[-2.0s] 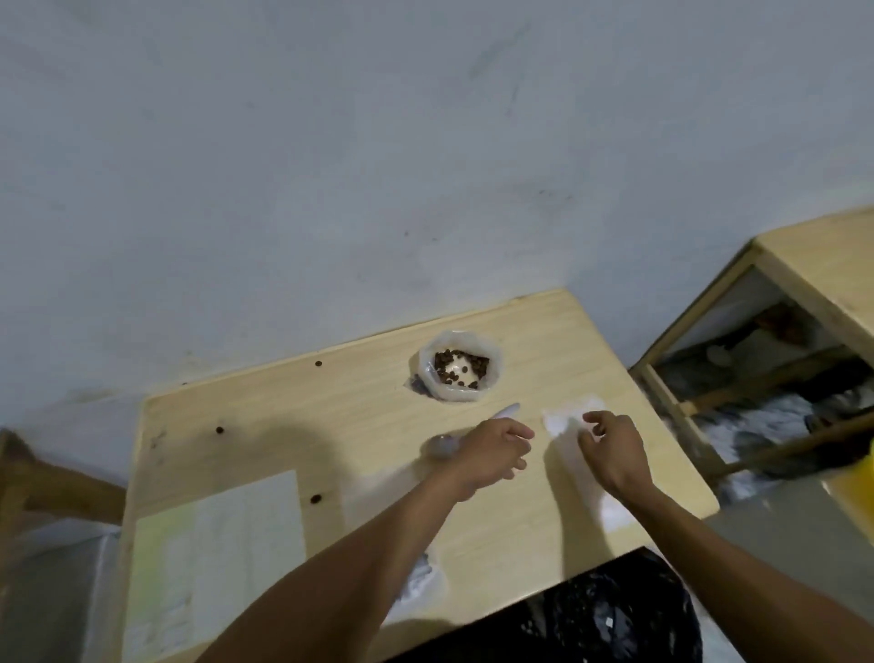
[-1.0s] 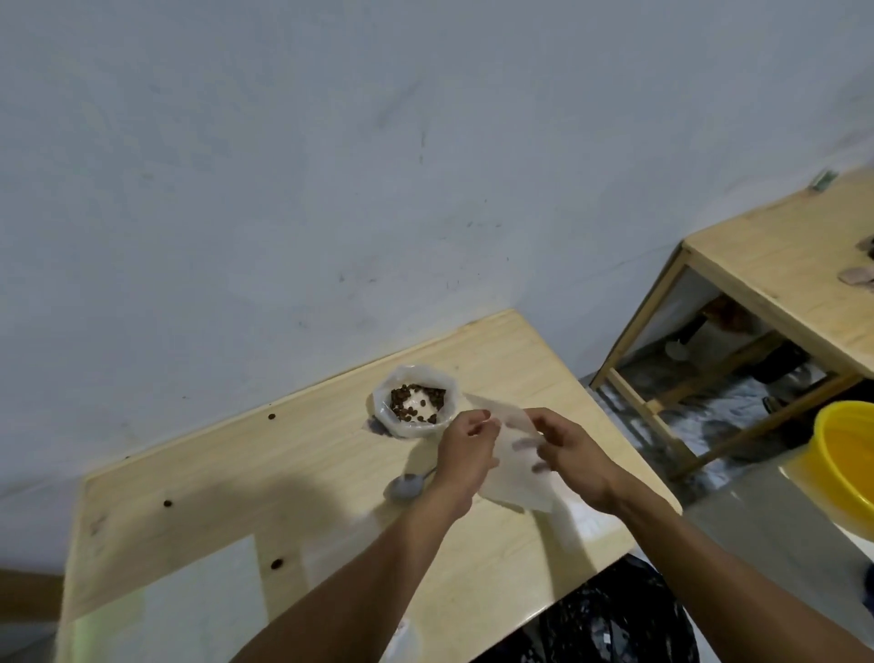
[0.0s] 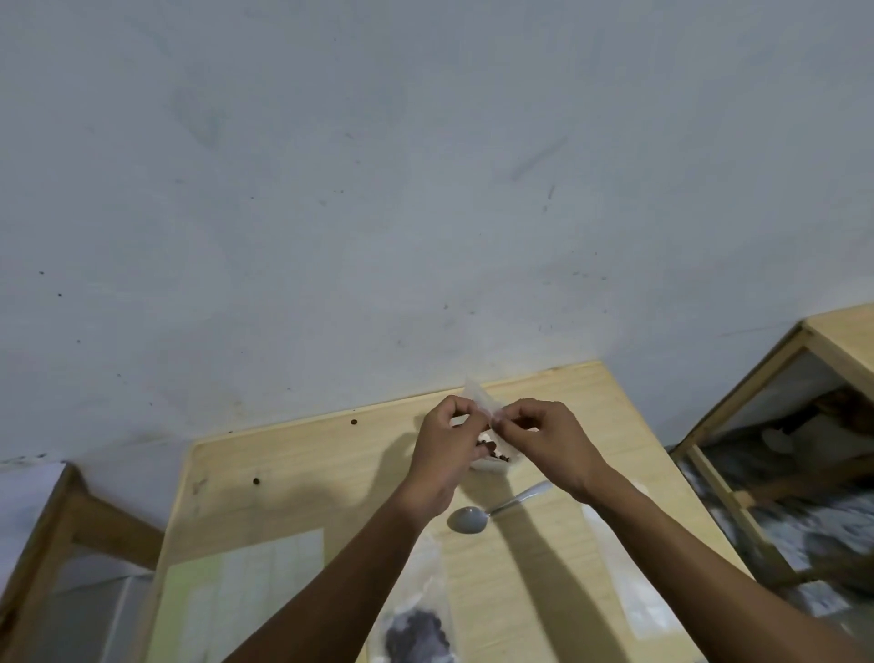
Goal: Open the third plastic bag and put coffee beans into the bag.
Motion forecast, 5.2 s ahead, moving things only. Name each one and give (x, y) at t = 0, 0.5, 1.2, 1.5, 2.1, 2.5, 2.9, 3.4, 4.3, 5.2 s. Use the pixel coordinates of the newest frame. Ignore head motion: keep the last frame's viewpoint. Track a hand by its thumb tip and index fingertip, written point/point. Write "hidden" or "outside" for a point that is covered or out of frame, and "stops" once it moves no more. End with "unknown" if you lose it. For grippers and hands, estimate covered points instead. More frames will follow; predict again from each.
metal spoon: (493, 511) (493, 511) (493, 511) (493, 511) (493, 511) (493, 511) (493, 511) (491, 509) (519, 404) (503, 435)
clear plastic zip bag: (486, 421) (490, 420) (476, 424) (480, 419) (482, 426) (478, 431) (431, 461) (430, 486) (451, 479) (459, 464)
left hand: (487, 412)/(483, 417) (482, 407)/(477, 417) (466, 415)/(474, 420) (467, 426)/(465, 439) (478, 425)/(470, 381) (500, 447)/(477, 390) (457, 450)/(437, 401) (447, 483)/(433, 439) (474, 476)/(469, 433) (470, 474)/(466, 431)
right hand: (494, 419)/(492, 427) (500, 416)/(501, 434) (483, 422)/(475, 430) (516, 401)/(508, 413) (517, 407)/(489, 404) (510, 419)/(486, 423) (517, 442)/(511, 447) (520, 505)/(515, 500) (551, 410)/(550, 404) (527, 431)/(513, 436)

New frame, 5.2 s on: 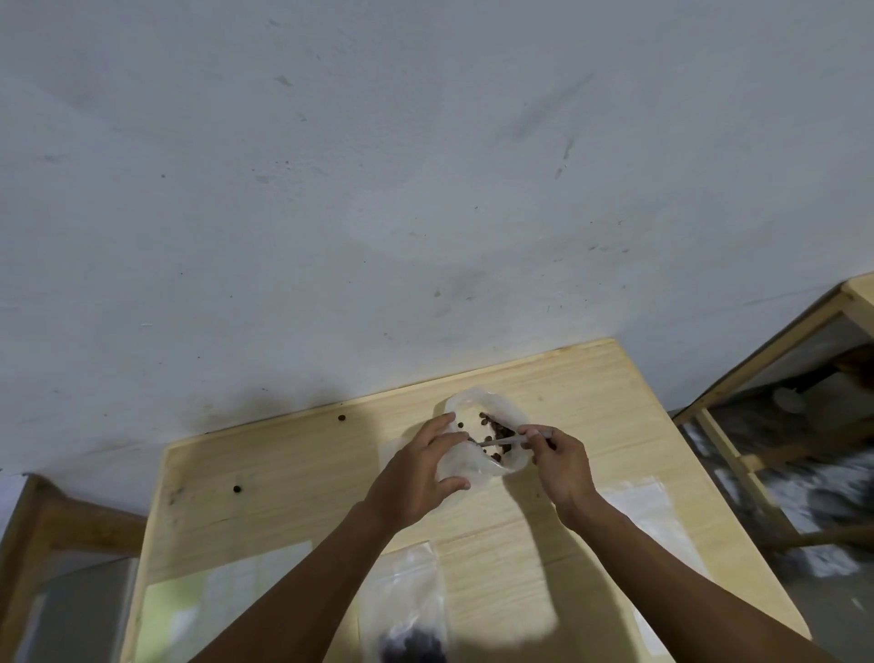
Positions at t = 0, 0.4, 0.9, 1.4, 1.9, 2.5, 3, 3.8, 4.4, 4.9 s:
metal spoon: (507, 440) (508, 434) (524, 411) (497, 419) (532, 404) (520, 436) (522, 443) (526, 407) (509, 398) (516, 498)
clear plastic zip bag: (457, 469) (448, 464) (433, 469) (440, 481) (447, 483) (465, 482) (463, 465) (441, 473) (431, 483) (415, 505)
left hand: (470, 481)/(465, 431) (462, 479)/(452, 425) (459, 456)/(430, 407) (460, 454)/(431, 409) (471, 479)/(452, 428) (486, 492)/(475, 434) (481, 486)/(470, 426) (465, 470)/(439, 423) (449, 449)/(419, 416) (429, 470)/(397, 440)
right hand: (534, 430)/(518, 435) (550, 428)/(534, 424) (577, 395)/(556, 392) (541, 392)/(522, 393) (568, 398)/(556, 389) (564, 437)/(549, 433) (561, 442)/(545, 439) (578, 396)/(559, 394) (572, 374)/(549, 378) (566, 454)/(545, 471)

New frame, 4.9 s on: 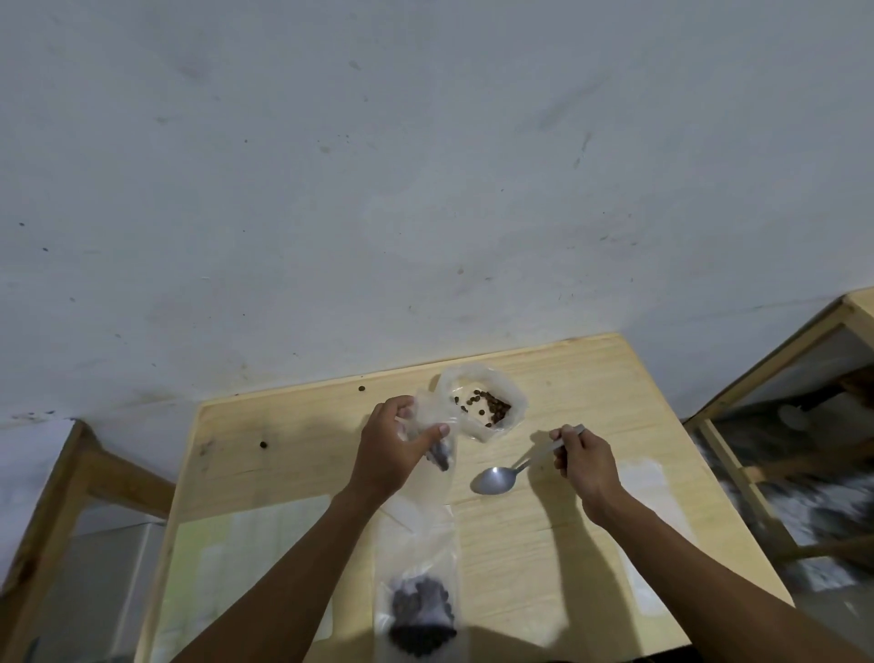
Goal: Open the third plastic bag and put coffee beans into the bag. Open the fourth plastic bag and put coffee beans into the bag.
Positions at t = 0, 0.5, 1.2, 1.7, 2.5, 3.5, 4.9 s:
clear plastic zip bag: (429, 462) (442, 466) (463, 448) (467, 460) (436, 473) (410, 600) (421, 567)
left hand: (443, 430)/(415, 404) (462, 434)/(432, 402) (443, 401)/(441, 409) (446, 404)/(446, 411) (420, 418)/(414, 432) (386, 585)/(374, 551) (607, 550)/(609, 518)
right hand: (570, 428)/(550, 442) (537, 428)/(542, 423) (490, 401)/(490, 415) (473, 406)/(478, 415) (468, 416)/(475, 425) (450, 555)/(443, 495) (673, 528)/(691, 517)

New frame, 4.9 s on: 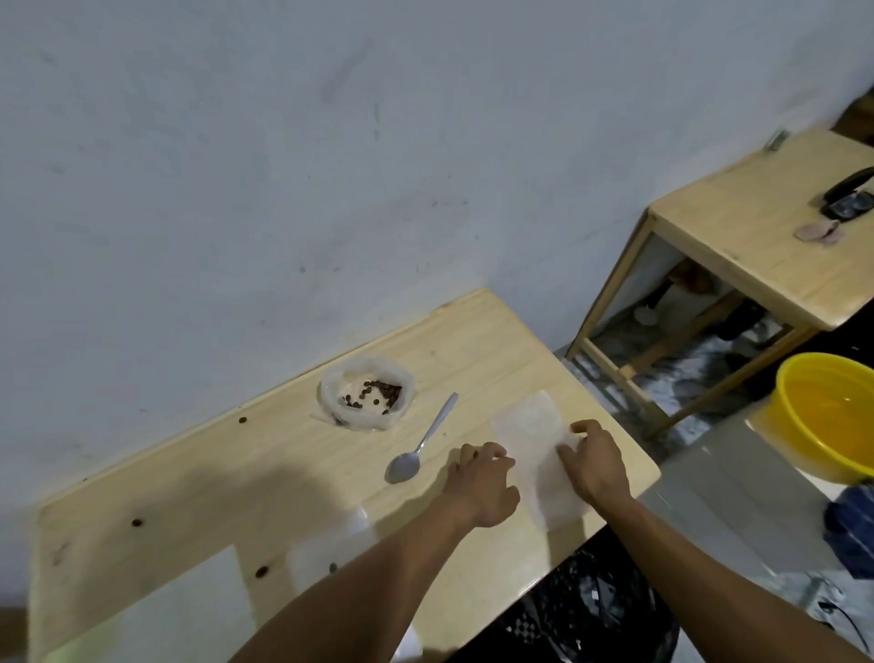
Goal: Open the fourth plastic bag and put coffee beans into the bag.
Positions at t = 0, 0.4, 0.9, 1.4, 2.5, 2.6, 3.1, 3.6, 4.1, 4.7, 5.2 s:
clear plastic zip bag: (539, 458) (535, 449) (449, 407) (361, 380) (347, 389) (353, 392) (343, 392) (342, 392) (338, 401) (330, 411) (309, 456)
left hand: (512, 485)/(511, 456) (509, 462)/(506, 442) (417, 359)/(420, 371) (364, 358)/(361, 362) (344, 385)/(350, 398) (349, 393)/(351, 407) (348, 374)/(350, 407) (343, 411)/(327, 427) (330, 406)/(318, 362) (345, 410)/(314, 371) (322, 448)/(292, 406)
right hand: (560, 444)/(573, 429) (565, 416)/(562, 411) (490, 406)/(464, 397) (369, 379)/(371, 378) (366, 390)/(371, 396) (380, 385)/(383, 389) (362, 393)/(360, 408) (381, 371)/(377, 377) (375, 380)/(354, 380) (359, 384)/(348, 389) (435, 430)/(429, 428)

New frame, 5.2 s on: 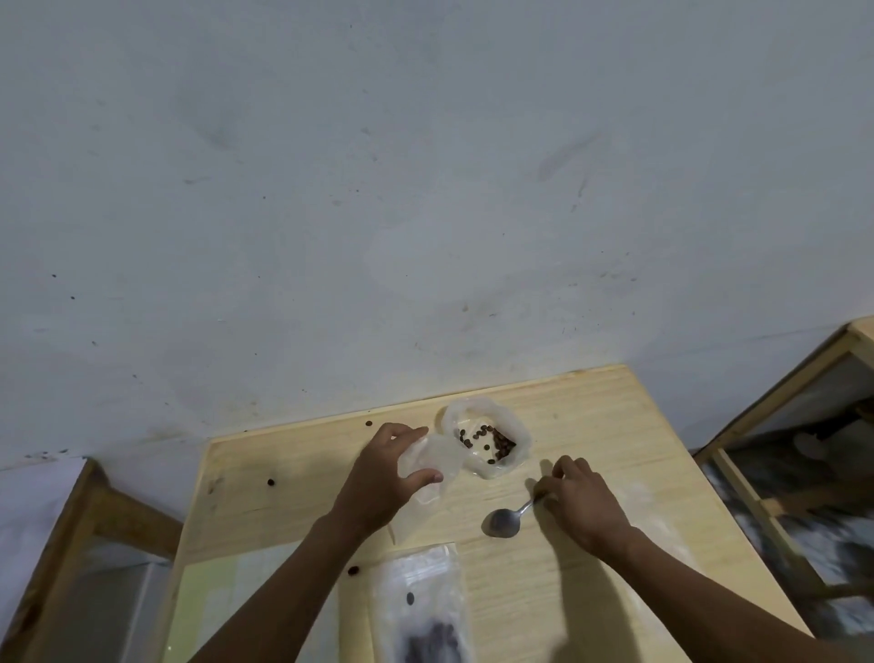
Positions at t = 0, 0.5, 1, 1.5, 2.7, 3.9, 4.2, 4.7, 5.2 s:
metal spoon: (520, 510) (539, 428) (529, 419) (528, 431) (526, 422) (506, 405) (523, 396) (498, 444) (515, 420)
clear plastic zip bag: (429, 480) (433, 475) (452, 492) (466, 493) (455, 460) (449, 468) (447, 469) (453, 463) (447, 461)
left hand: (442, 477)/(423, 428) (450, 472)/(442, 434) (470, 491)/(470, 451) (483, 492)/(483, 446) (474, 474)/(458, 427) (476, 449)/(450, 416) (470, 471)/(445, 431) (466, 479)/(455, 432) (463, 477)/(443, 427)
right hand: (545, 497)/(537, 493) (571, 441)/(567, 442) (573, 432)/(558, 427) (564, 459)/(547, 444) (579, 410)/(559, 419) (558, 376)/(538, 388) (574, 387)/(553, 388) (543, 442)/(525, 445) (567, 411)/(546, 419)

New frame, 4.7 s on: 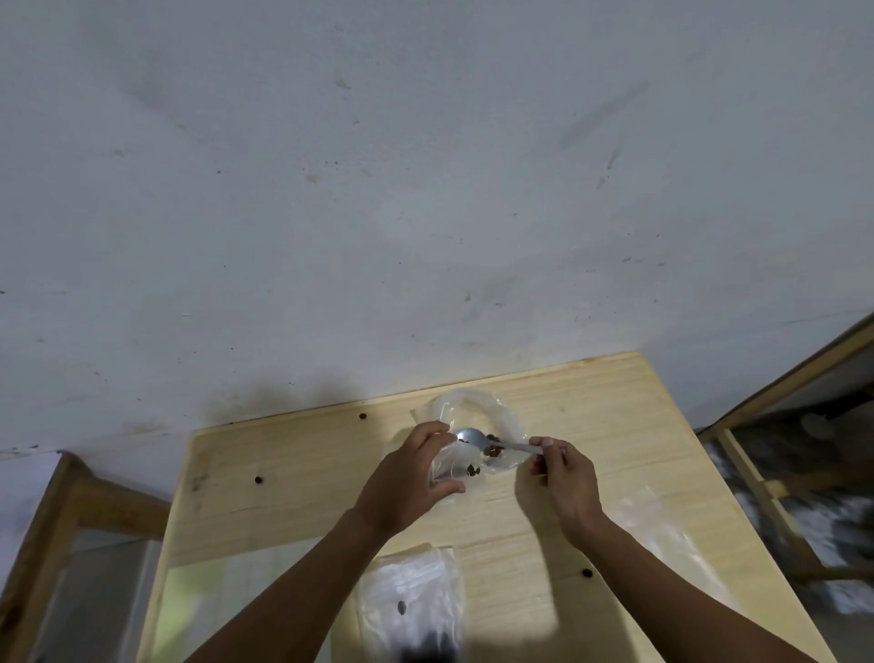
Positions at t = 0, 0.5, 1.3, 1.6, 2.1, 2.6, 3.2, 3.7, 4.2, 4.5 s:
metal spoon: (501, 443) (521, 419) (516, 407) (513, 437) (517, 483) stops
clear plastic zip bag: (452, 466) (446, 464) (427, 466) (416, 471) (432, 474) (468, 460) (471, 471) (466, 496) (446, 514) (438, 521)
left hand: (467, 485)/(455, 432) (464, 482)/(442, 425) (453, 455)/(424, 417) (438, 451)/(402, 424) (447, 454)/(408, 416) (454, 436)/(432, 408) (443, 422)/(441, 428) (453, 427)/(451, 436) (413, 440)/(417, 452) (405, 483)/(405, 477)
right hand: (551, 442)/(530, 445) (578, 411)/(555, 419) (581, 390)/(555, 396) (580, 416)/(554, 429) (565, 451)/(573, 452) (499, 430)/(483, 405) (492, 422)/(493, 430) (477, 437)/(483, 446) (477, 431)/(484, 451) (468, 437)/(477, 465)

